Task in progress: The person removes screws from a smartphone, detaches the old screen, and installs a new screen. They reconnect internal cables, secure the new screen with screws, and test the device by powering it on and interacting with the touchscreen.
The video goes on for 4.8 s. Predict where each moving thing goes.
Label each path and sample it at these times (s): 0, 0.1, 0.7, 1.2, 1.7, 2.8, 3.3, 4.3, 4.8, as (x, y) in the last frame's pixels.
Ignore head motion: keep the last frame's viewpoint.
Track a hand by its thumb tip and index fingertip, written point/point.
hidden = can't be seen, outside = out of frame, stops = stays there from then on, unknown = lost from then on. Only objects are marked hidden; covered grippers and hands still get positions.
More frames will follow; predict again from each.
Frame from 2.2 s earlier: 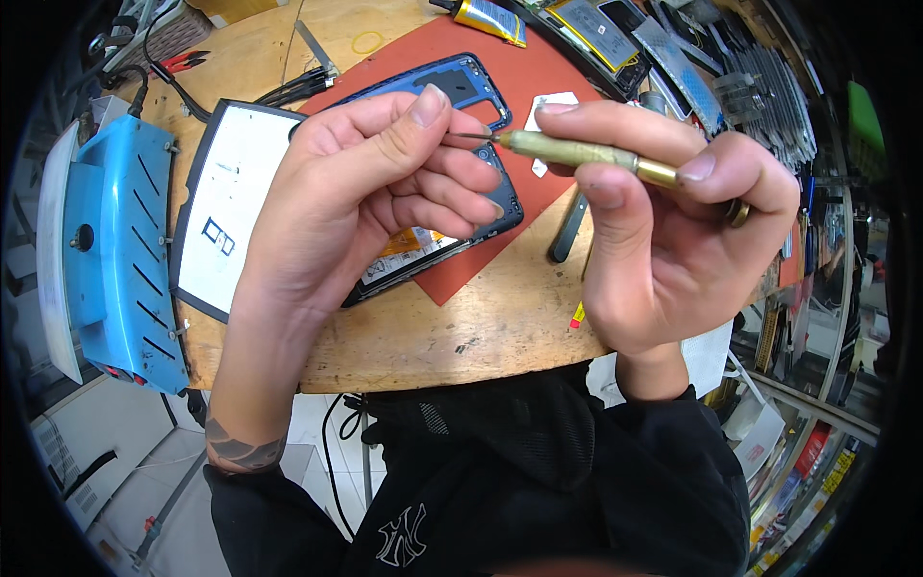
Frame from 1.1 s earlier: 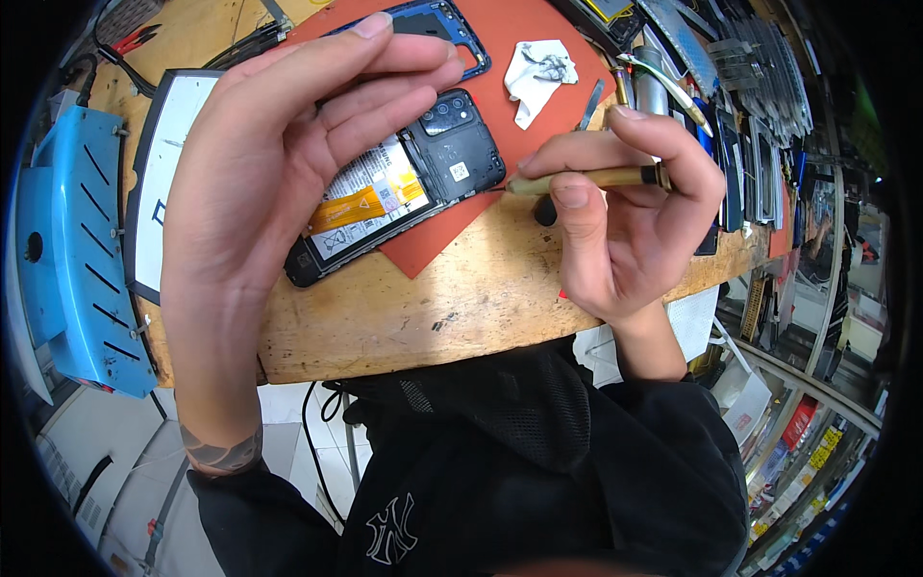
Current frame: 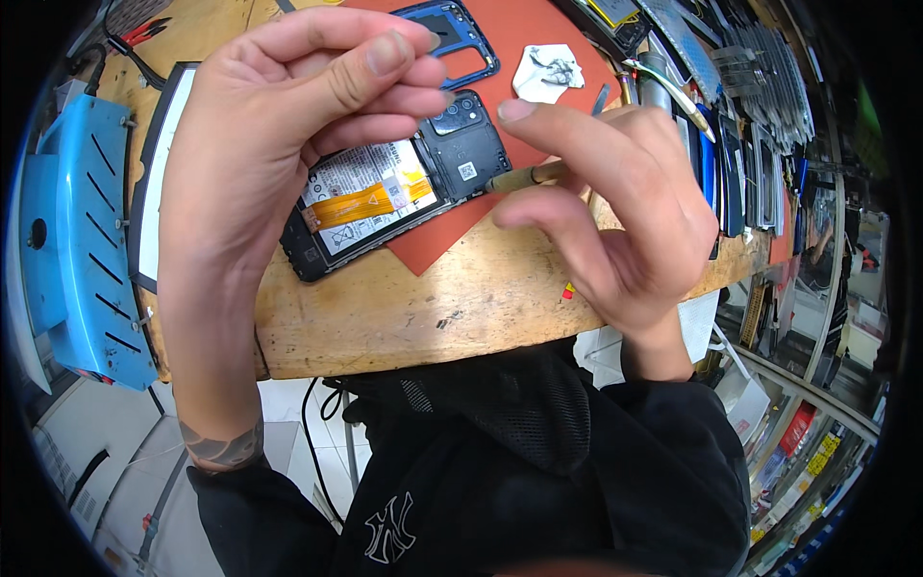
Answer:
brass precision screwdriver: (545, 173) (530, 174) (665, 77) (645, 94) (639, 119) (565, 157) (585, 146) (639, 72) (628, 79)
left hand: (363, 40)/(399, 42) (381, 43)/(421, 37) (389, 19)/(434, 48) (403, 25)/(430, 70) (456, 79)/(461, 93) (336, 38)/outside outside (431, 54)/(452, 56) (441, 63)/(459, 66)
right hand: (534, 182)/(509, 108) (536, 186)/(500, 121) (744, 118)/(786, 66) (680, 114)/(746, 73) (707, 118)/(738, 71) (550, 176)/(542, 100) (572, 156)/(581, 60) (682, 85)/(739, 62) (655, 88)/(718, 57)

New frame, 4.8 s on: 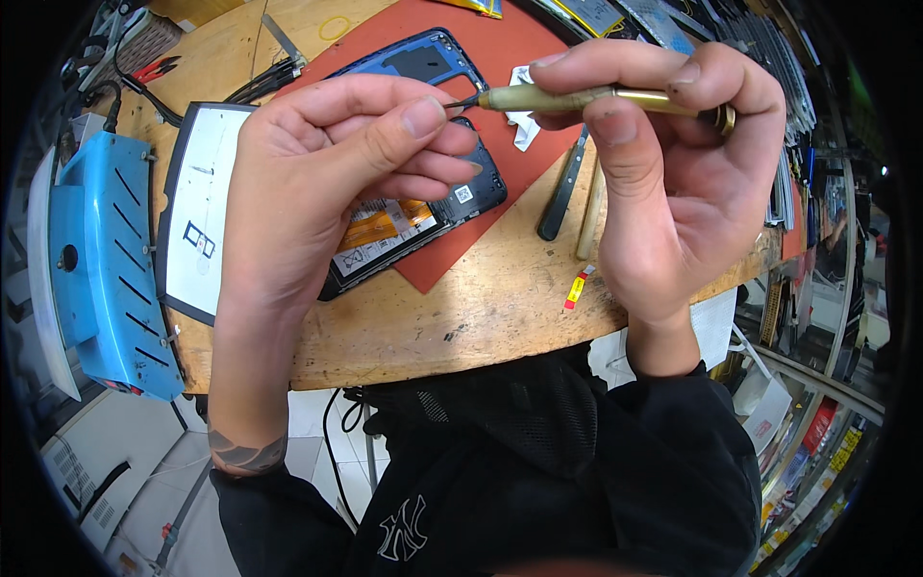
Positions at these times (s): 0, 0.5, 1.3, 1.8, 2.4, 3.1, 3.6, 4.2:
brass precision screwdriver: (584, 100) (594, 118) (602, 110) (602, 69) (537, 83) (511, 65) (520, 61) (481, 91)
left hand: (422, 100)/(443, 98) (467, 153)/(472, 151) (485, 127)/(500, 126) (284, 36)/(397, 29) (326, 70)/(336, 26) (324, 77)/(338, 28) (331, 62)/(360, 21) (290, 35)/(437, 38)
right hand: (610, 104)/(673, 61) (577, 114)/(621, 54) (627, 97)/(680, 107) (623, 47)/(649, 41) (541, 64)/(567, 57) (463, 86)/(504, 44) (480, 83)/(519, 52) (502, 73)/(554, 63)

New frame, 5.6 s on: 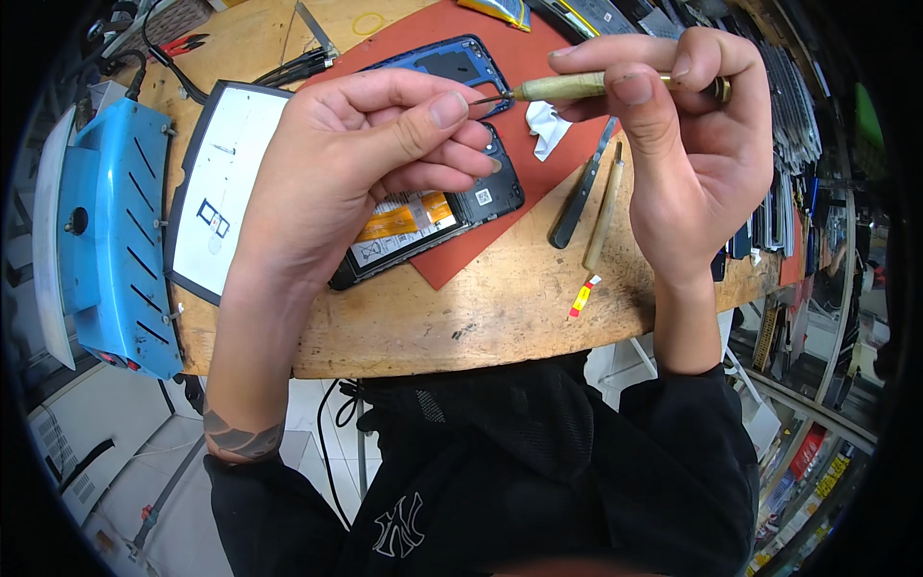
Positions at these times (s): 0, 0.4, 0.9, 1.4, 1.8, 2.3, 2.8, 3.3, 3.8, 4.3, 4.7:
brass precision screwdriver: (594, 85) (591, 92) (592, 96) (617, 100) (614, 110) (632, 102) (542, 84) (510, 77) (509, 79) (553, 65) (559, 69)
left hand: (451, 92)/(472, 96) (445, 84)/(474, 99) (448, 93)/(474, 92) (466, 126)/(483, 97) (470, 136)/(482, 104) (410, 55)/(432, 55) (369, 53)/(393, 37) (348, 44)/(378, 39) (353, 28)/(385, 54) (421, 63)/(442, 81) (422, 69)/(443, 86)
right hand: (636, 68)/(671, 69) (621, 85)/(671, 83) (616, 98)/(671, 96) (663, 96)/(704, 104) (642, 110)/(690, 115) (659, 84)/(692, 61) (521, 78)/(534, 27) (501, 97)/(503, 60) (482, 105)/(497, 58) (580, 73)/(638, 47) (563, 75)/(625, 53)

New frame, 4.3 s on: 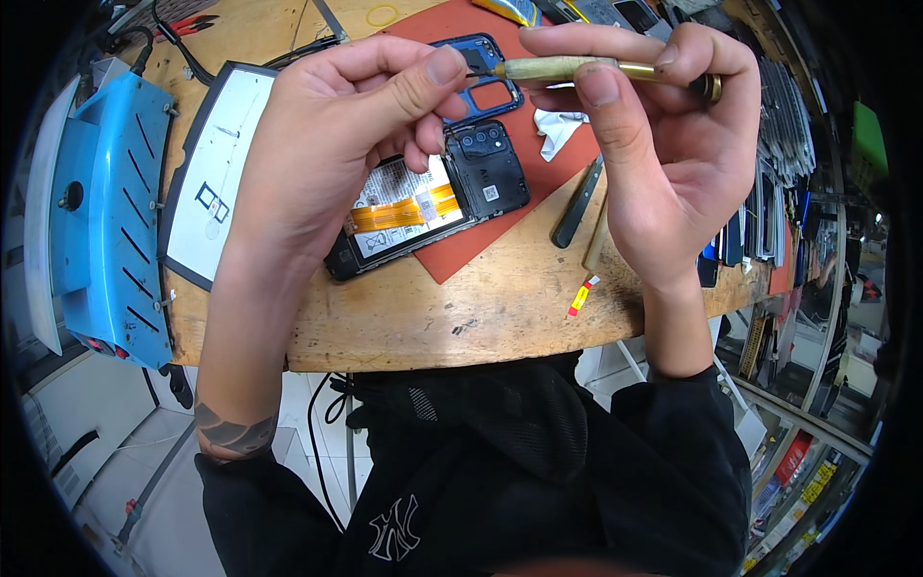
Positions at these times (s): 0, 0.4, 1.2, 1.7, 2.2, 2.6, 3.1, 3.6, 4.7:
brass precision screwdriver: (580, 68) (585, 72) (602, 164) (589, 162) (591, 157) (628, 111) (622, 120) (588, 122) (573, 115)
blue phone back cover: (461, 89) (461, 89) (461, 89) (461, 89) (461, 89) (461, 89) (461, 89) (461, 89) (416, 87)
left hand: (446, 56)/(462, 75) (447, 61)/(462, 80) (450, 84)/(455, 65) (457, 82)/(457, 85) (461, 80)/(466, 89) (461, 56)/(483, 100) (482, 86)/(488, 108) (355, 33)/(390, 8) (377, 95)/(381, 39)
right hand: (604, 78)/(660, 59) (588, 78)/(648, 63) (575, 152)/(595, 120) (560, 168)/(585, 137) (560, 157)/(585, 143) (625, 114)/(704, 106) (606, 120)/(699, 120) (566, 108)/(593, 89) (548, 122)/(578, 95)

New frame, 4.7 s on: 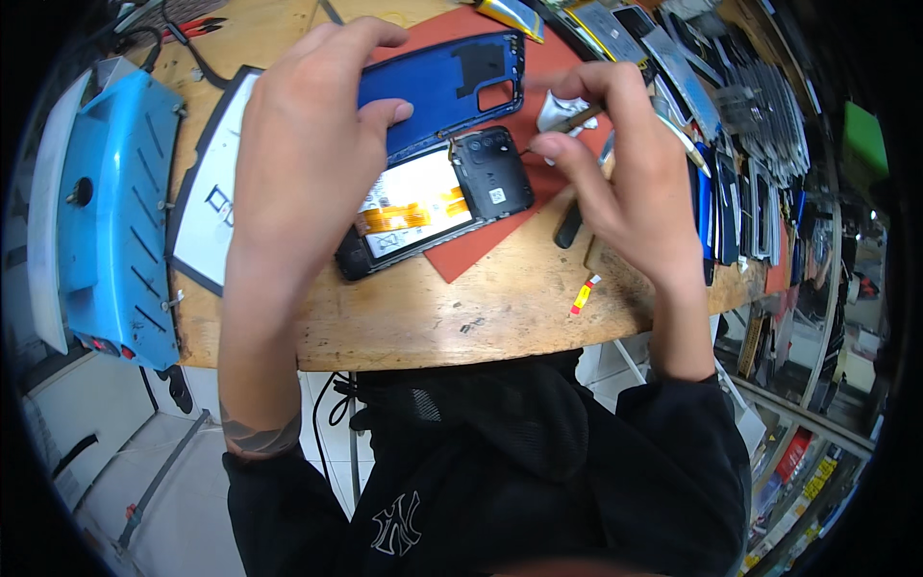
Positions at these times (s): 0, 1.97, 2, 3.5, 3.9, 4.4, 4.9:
brass precision screwdriver: (574, 121) (542, 142) (533, 149) (525, 149) (595, 121) (555, 128) (566, 187)
black smartphone: (434, 202) (434, 202) (434, 202) (434, 202) (434, 202) (434, 202) (449, 233)
blue phone back cover: (425, 94) (418, 112) (418, 107) (398, 107) (425, 115) (427, 141) (444, 193)
left hand: (386, 100)/(391, 47) (388, 115)/(383, 104) (387, 112)/(384, 101) (359, 99)/(360, 81) (366, 132)/(370, 108) (359, 169)/(377, 141) (385, 269)/(391, 178)
right hand: (551, 127)/(579, 102) (516, 123)/(521, 107) (500, 135)/(506, 118) (504, 129)/(491, 119) (547, 102)/(558, 81) (516, 126)/(510, 107) (528, 209)/(504, 134)

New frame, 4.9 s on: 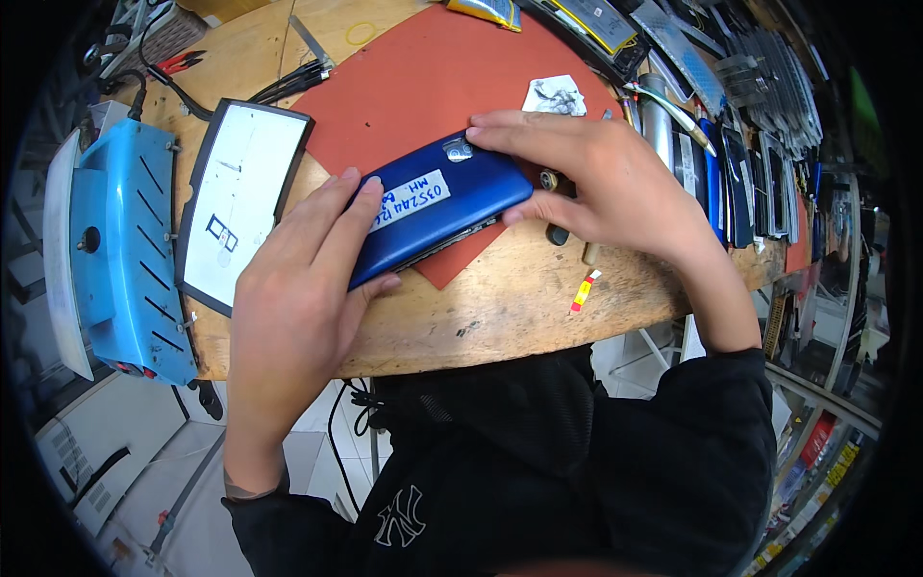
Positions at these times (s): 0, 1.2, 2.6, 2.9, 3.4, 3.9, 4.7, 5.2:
brass precision screwdriver: (555, 182) (557, 245) (739, 46) (679, 122) (653, 186) (653, 190) (593, 164) (571, 180)
black smartphone: (440, 238) (422, 217) (526, 127) (472, 131) (468, 137) (491, 145) (468, 133) (461, 145)
blue phone back cover: (430, 199) (422, 209) (569, 102) (523, 109) (510, 124) (529, 126) (475, 79) (449, 103)
left hand: (378, 279)/(372, 192) (431, 255)/(404, 166) (547, 100)/(552, 59) (461, 87)/(518, 36) (413, 81)/(492, 36) (494, 128)/(495, 52) (433, 73)/(417, 5) (423, 102)/(412, 44)
right hand: (519, 207)/(485, 133) (511, 240)/(481, 171) outside (634, 72)/(613, 50) (588, 147)/(591, 130) (583, 148)/(574, 128) (509, 144)/(518, 116) (500, 163)/(519, 147)

